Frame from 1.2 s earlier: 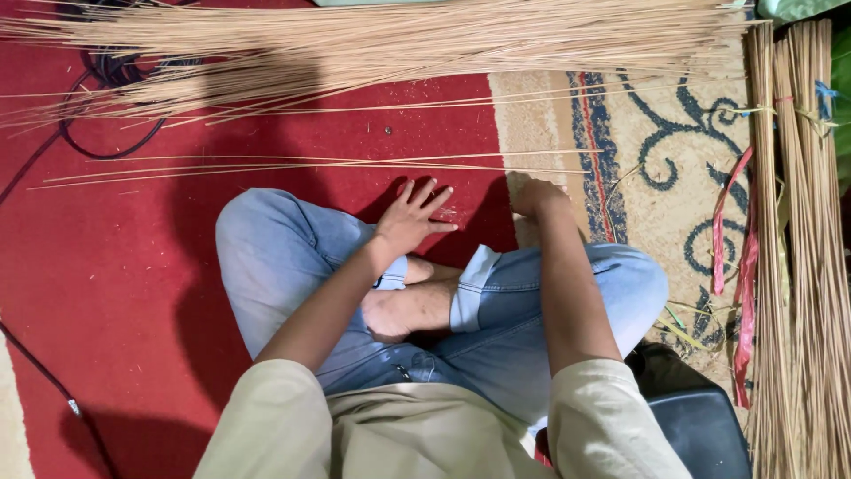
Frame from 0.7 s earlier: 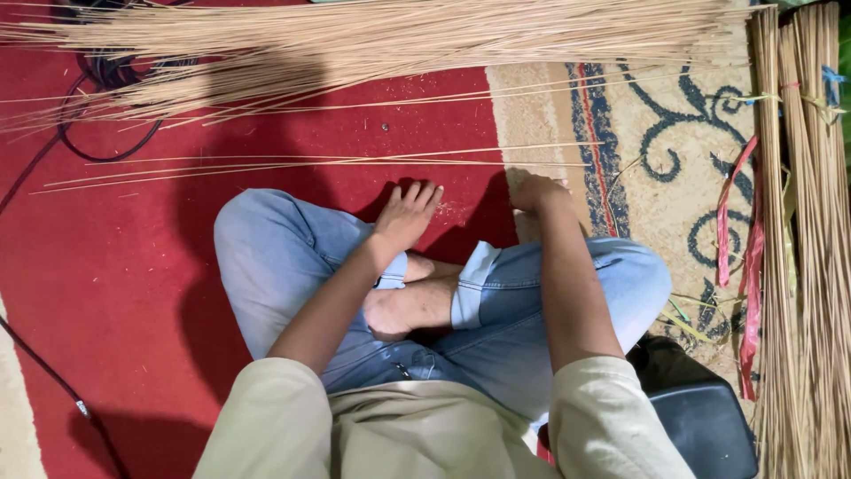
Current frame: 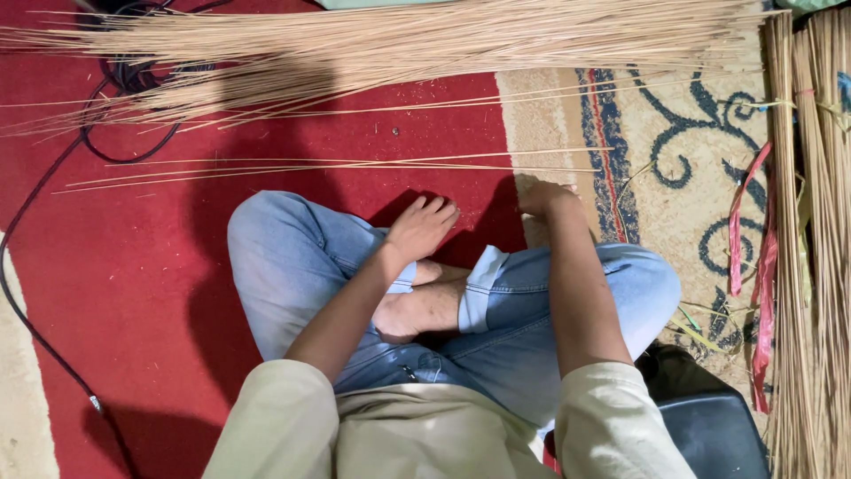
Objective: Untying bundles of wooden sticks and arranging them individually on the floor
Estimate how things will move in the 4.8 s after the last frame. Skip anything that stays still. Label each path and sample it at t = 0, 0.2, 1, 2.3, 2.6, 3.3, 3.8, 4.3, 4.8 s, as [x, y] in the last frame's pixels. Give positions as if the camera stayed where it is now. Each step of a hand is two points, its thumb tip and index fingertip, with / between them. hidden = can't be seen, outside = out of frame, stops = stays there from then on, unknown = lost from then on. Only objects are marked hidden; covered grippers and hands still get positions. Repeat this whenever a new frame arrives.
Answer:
left hand: [437, 233]/[457, 213] [453, 227]/[479, 212] [444, 217]/[455, 203] [445, 210]/[445, 214] [435, 189]/[437, 188] [414, 181]/[415, 179] [421, 184]/[422, 182] stops
right hand: [518, 211]/[541, 200] [515, 212]/[540, 201] [510, 208]/[539, 196] [521, 203]/[547, 195] [525, 189]/[523, 191] [465, 219]/[456, 201] [458, 243]/[442, 223] [470, 232]/[471, 209] [454, 215]/[450, 203]

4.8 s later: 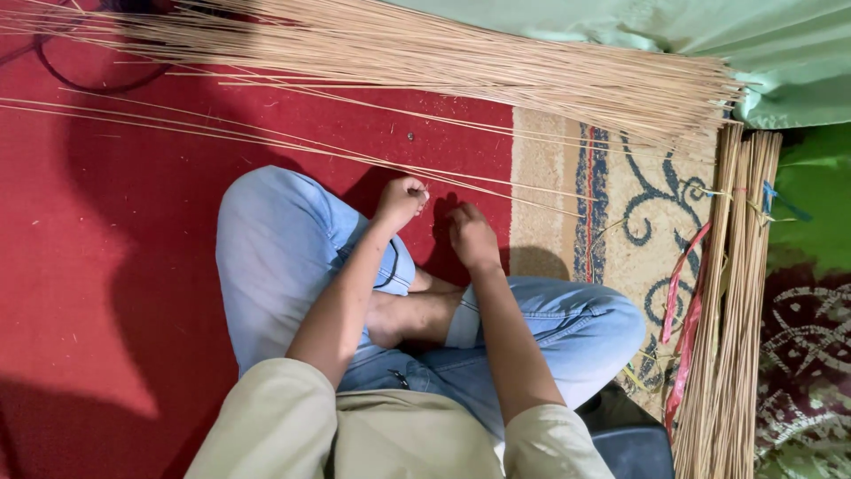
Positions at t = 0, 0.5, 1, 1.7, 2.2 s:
right hand: [453, 228]/[450, 216] [450, 250]/[443, 241] [452, 247]/[462, 229] [453, 246]/[451, 235] [452, 241]/[448, 236]

